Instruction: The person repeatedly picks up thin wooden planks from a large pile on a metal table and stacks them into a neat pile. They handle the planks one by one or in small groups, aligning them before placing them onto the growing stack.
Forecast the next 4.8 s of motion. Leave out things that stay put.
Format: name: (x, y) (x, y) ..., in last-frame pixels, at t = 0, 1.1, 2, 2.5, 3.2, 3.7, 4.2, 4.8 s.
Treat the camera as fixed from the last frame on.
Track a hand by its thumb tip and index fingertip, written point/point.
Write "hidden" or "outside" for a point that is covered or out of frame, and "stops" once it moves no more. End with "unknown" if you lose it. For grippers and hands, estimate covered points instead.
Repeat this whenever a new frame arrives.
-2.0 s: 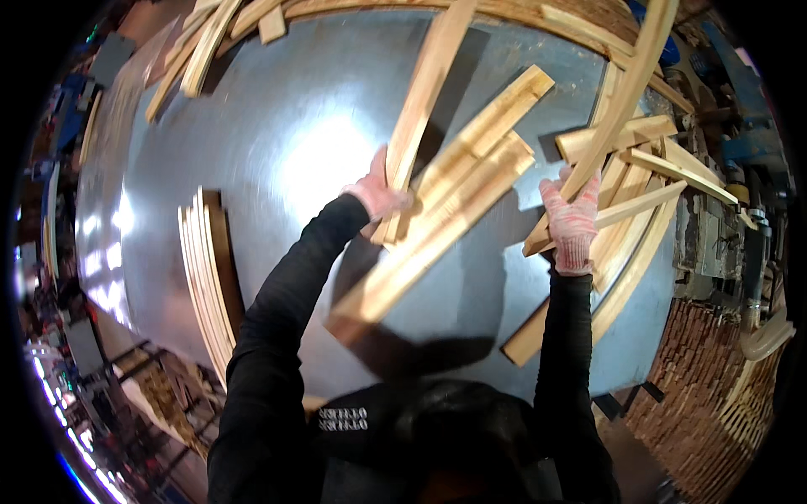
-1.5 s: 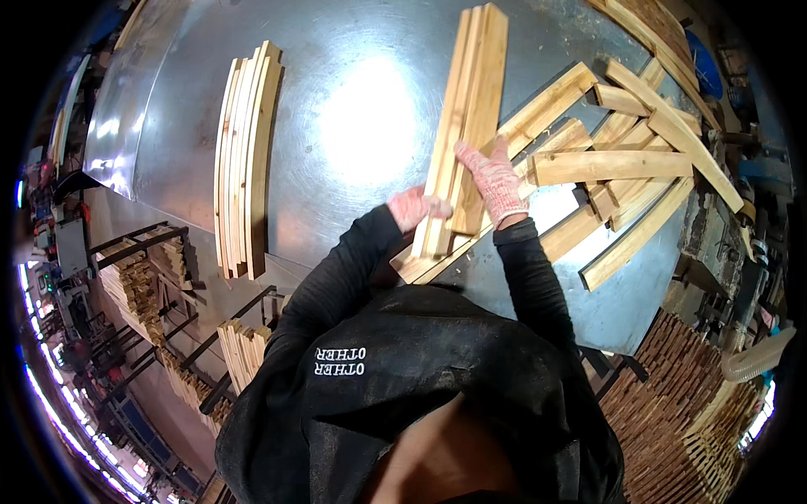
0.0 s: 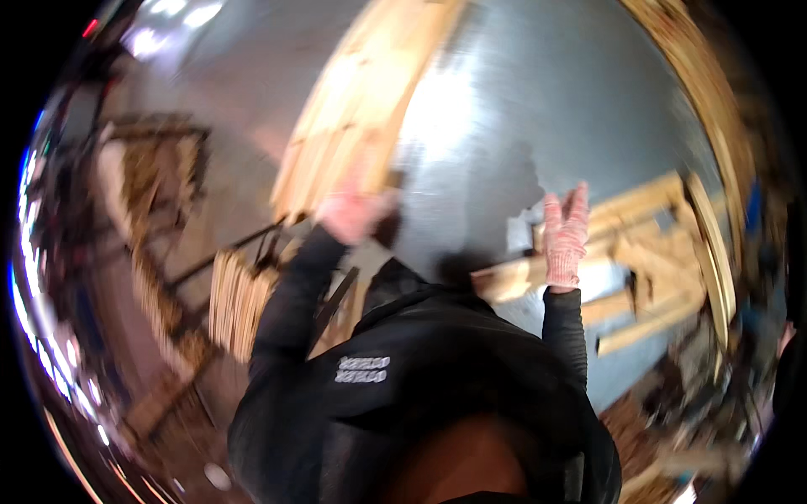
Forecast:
stack of wooden planks on edge: (330, 101) (330, 101) (330, 101) (330, 101) (373, 97) (354, 106) (380, 110) (386, 117)
thin wooden plank: hidden (557, 175) (490, 151) (409, 109) hidden hidden hidden hidden
thin wooden plank: hidden (573, 253) (502, 164) (421, 115) hidden hidden hidden hidden
thin wooden plank: (618, 208) (618, 208) (615, 214) (454, 153) (423, 110) hidden hidden hidden
thin wooden plank: hidden hidden hidden (610, 23) (593, 13) (534, 16) (422, 136) (422, 136)
left hand: (370, 188)/(358, 153) (525, 213)/(520, 194) (478, 239)/(459, 219) (386, 200)/(361, 170) (384, 202)/(351, 156) (393, 187)/(358, 144) (304, 140)/(289, 146) (281, 132)/(271, 124)
right hand: (546, 203)/(575, 189) (559, 237)/(598, 256) (578, 191)/(624, 207) (442, 204)/(445, 185) (618, 41)/(632, 25) (518, 16)/(526, 22) (431, 175)/(433, 138) (604, 167)/(611, 124)

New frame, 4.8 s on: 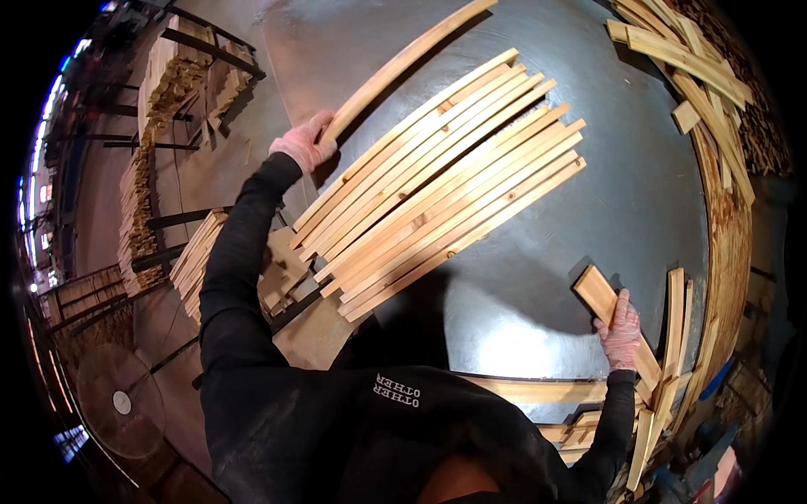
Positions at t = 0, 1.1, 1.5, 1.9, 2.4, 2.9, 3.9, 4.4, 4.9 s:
thin wooden plank: (397, 63) (361, 69) (365, 66) (399, 64) (395, 97) (378, 53) stops
thin wooden plank: (624, 330) (512, 227) (512, 227) (512, 227) (512, 227) (512, 227) hidden hidden hidden
thin wooden plank: (673, 334) (673, 334) (658, 316) (647, 321) (550, 289) (538, 248) (538, 248) hidden hidden
thin wooden plank: hidden hidden hidden hidden (682, 274) (682, 274) (670, 313) (584, 342) (751, 188)
wooden plank with orange grain: hidden hidden hidden hidden hidden hidden (584, 334) (619, 355) (559, 404)
left hand: (330, 140)/(325, 122) (303, 109)/(310, 120) (315, 114)/(310, 120) (321, 143)/(321, 126) (312, 176)/(318, 148) (282, 133)/(286, 111) (489, 314)/(504, 292) (538, 345)/(545, 329) (718, 205)/(704, 161)
right hand: (599, 323)/(627, 291) (567, 212)/(575, 206) (644, 302)/(676, 289) (640, 321)/(664, 296) (603, 229)/(601, 240) (572, 247)/(597, 231) (601, 323)/(646, 318) (597, 400)/(638, 389) (552, 424)/(601, 412)

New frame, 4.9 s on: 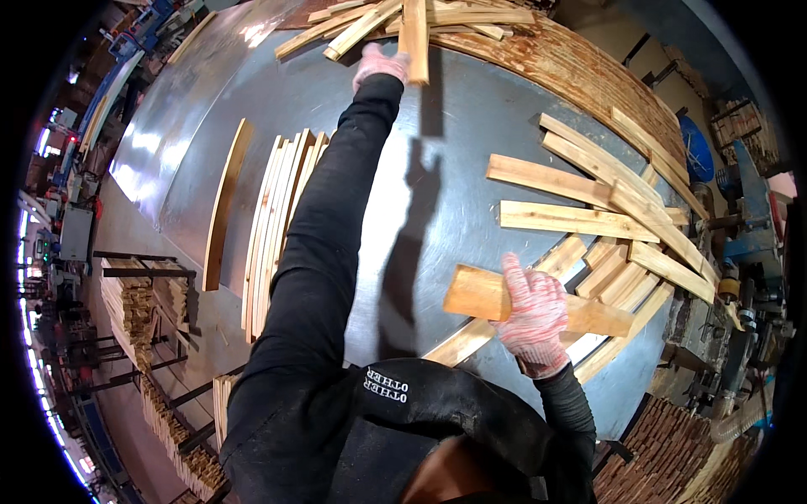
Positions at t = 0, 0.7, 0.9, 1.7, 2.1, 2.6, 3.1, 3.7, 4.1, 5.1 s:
thin wooden plank: (415, 25) hidden hidden hidden hidden (435, 45) (435, 45) (435, 45) hidden hidden
wooden plank with orange grain: (540, 302) (502, 187) (491, 202) (469, 238) (471, 207) (419, 35) stops
thin wooden plank: hidden hidden hidden hidden hidden (569, 157) (554, 161) (475, 245) (385, 227) (411, 243)
thin wooden plank: hidden hidden hidden hidden hidden hidden (631, 208) (569, 267) (574, 259) (238, 202)
thin wooden plank: hidden hidden hidden hidden hidden (550, 171) (550, 171) (550, 171) (550, 171) (564, 242)
left hand: (427, 61)/(402, 58) (452, 291)/(451, 253) (463, 318)/(451, 273) (443, 353)/(443, 343) (426, 319)/(431, 313) (403, 102)/(407, 97) (449, 219)/(448, 208) (434, 309)/(440, 279) (383, 280)/(363, 245) (230, 240)/(221, 235)
right hand: (501, 310)/(510, 257) (496, 237)/(509, 212) (486, 232)/(471, 221) (467, 265)/(463, 251) (469, 255)/(484, 236) (482, 273)/(494, 254) (532, 155)/(540, 143) (463, 290)/(475, 270) (531, 296)/(568, 291) (523, 281)/(521, 230)

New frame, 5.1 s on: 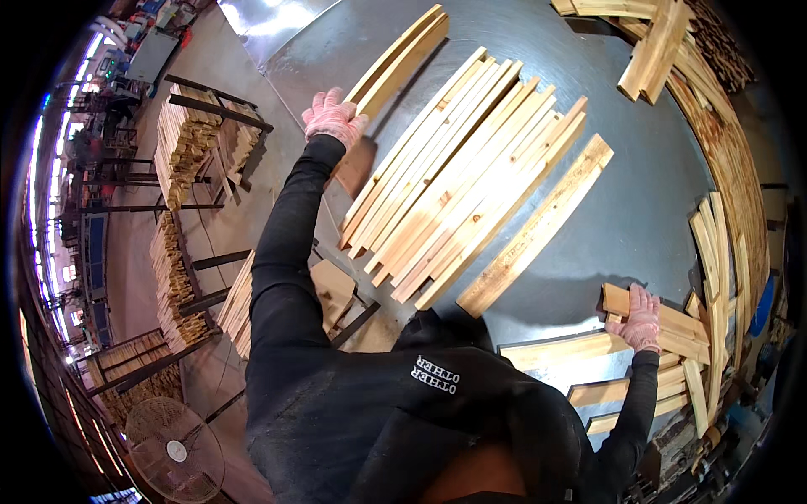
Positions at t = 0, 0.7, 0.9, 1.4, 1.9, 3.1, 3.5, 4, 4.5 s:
stack of wooden planks on edge: (460, 176) (460, 176) (460, 176) (463, 181) (444, 206) (511, 172) (502, 195) (485, 179) (485, 179)
thin wooden plank: (540, 227) (544, 211) (547, 205) (493, 206) hidden hidden hidden hidden hidden
thin wooden plank: (393, 86) (367, 104) (367, 104) (367, 104) (367, 104) (367, 104) (367, 104) (367, 104) (389, 78)
thin wooden plank: (656, 315) (714, 303) (617, 302) (505, 230) hidden hidden hidden hidden hidden
thin wooden plank: hidden hidden hidden hidden hidden (567, 203) (554, 232) (567, 229) (567, 193)
left hand: (361, 122)/(350, 111) (520, 291)/(529, 244) (501, 268)/(510, 233) (444, 219)/(435, 185) (469, 112)/(472, 99) (452, 174)/(459, 159) (446, 172)/(437, 159) (516, 289)/(543, 270) (383, 130)/(368, 102)
right hand: (612, 326)/(637, 283) (785, 293)/(775, 245) (714, 274)/(692, 250) (539, 198)/(541, 203) (557, 159)/(566, 154) (534, 225)/(562, 213) (511, 255)/(545, 252) (521, 267)/(559, 272) (500, 245)/(546, 240)

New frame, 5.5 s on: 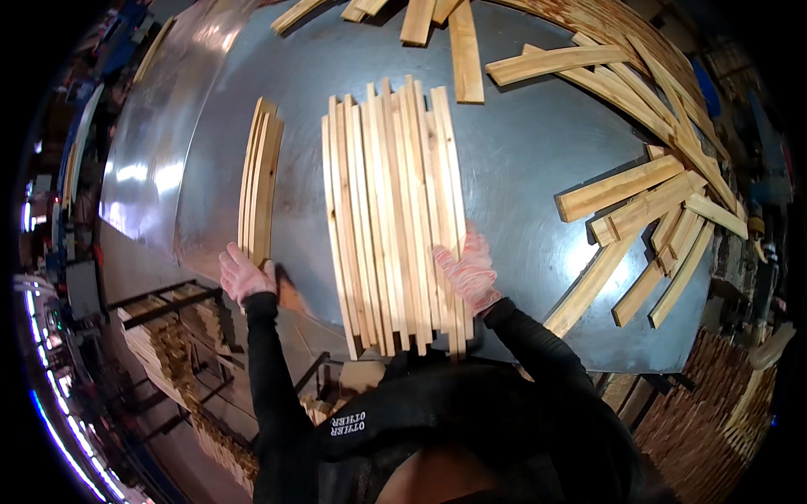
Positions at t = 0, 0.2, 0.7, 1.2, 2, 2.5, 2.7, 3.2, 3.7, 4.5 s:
stack of wooden planks on edge: (393, 217) (362, 214) (337, 206) stops
thin wooden plank: (247, 189) (242, 213) stops
thin wooden plank: (256, 195) (257, 224) stops
thin wooden plank: (267, 195) (266, 228) stops
thin wooden plank: (465, 50) (465, 50) (456, 42) (563, 109) (498, 182) (518, 13) (509, 23) (548, 154) (560, 279) (505, 242)
thin wooden plank: (555, 60) (555, 60) (537, 40) (534, 49) (534, 49) (522, 28) (518, 21) (558, 122) (569, 291) (501, 256)
pair of thin wooden planks: hidden hidden hidden hidden (587, 88) (558, 60) (546, 65) (507, 171) (568, 201) (514, 243)
left hand: (271, 260)/(235, 247) (314, 237)/(292, 226) (443, 285)/(445, 257) (482, 263)/(484, 225) (496, 239)/(495, 222) (492, 72)/(463, 48) (484, 83)/(461, 54) (510, 240)/(515, 227) (520, 355)/(521, 312) (487, 291)/(467, 267)
right hand: (433, 253)/(465, 221) (400, 258)/(434, 227) (451, 85)/(483, 63) (603, 205)/(625, 162) (573, 184)/(583, 159) (591, 108)/(601, 79) (583, 105)/(587, 82) (529, 201)/(533, 158) (557, 186)/(556, 170) (499, 283)/(517, 259)

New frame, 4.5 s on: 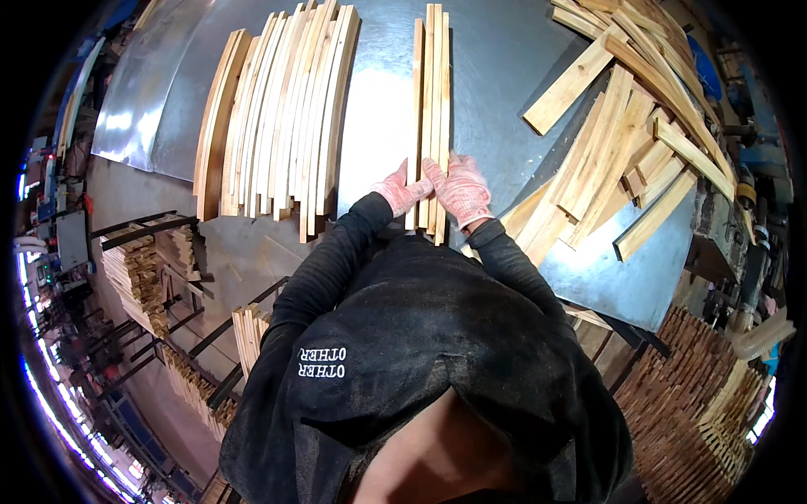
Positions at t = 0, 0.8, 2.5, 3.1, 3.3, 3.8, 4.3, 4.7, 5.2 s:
thin wooden plank: (209, 116) (209, 116) (209, 116) (218, 94) (214, 99) (190, 91) (185, 105) (182, 105) (186, 99)
thin wooden plank: (219, 123) (219, 123) (219, 123) (230, 104) (221, 100) (195, 94) (196, 115) (197, 104) (201, 111)
thin wooden plank: (228, 126) hidden hidden hidden (237, 100) (207, 98) (209, 117) (213, 106) (212, 118)
thin wooden plank: (427, 120) (444, 116) hidden hidden hidden hidden hidden hidden hidden
thin wooden plank: (415, 123) (293, 91) (169, 73) (167, 35) stops
pair of thin wooden planks: (440, 123) (455, 108) (353, 80) (351, 88) (342, 88) (346, 97) (327, 94) hidden hidden
thin wooden plank: hidden hidden hidden hidden hidden (532, 11) (532, 11) (532, 11) (436, 35)
left hand: (421, 184)/(405, 164) (308, 160)/(308, 152) (192, 125)/(188, 133) (228, 143)/(204, 132) (217, 143)/(204, 140) (187, 136)/(174, 131) (239, 126)/(239, 133) (206, 140)/(178, 121) (198, 154)/(185, 133)
right hand: (423, 164)/(452, 151) (463, 140)/(438, 146) (381, 111)/(404, 113) (378, 107)/(403, 112) (369, 101)/(393, 105) (369, 110)/(397, 113) (319, 128)/(359, 117) (331, 143)/(361, 121) (354, 85)/(378, 62)

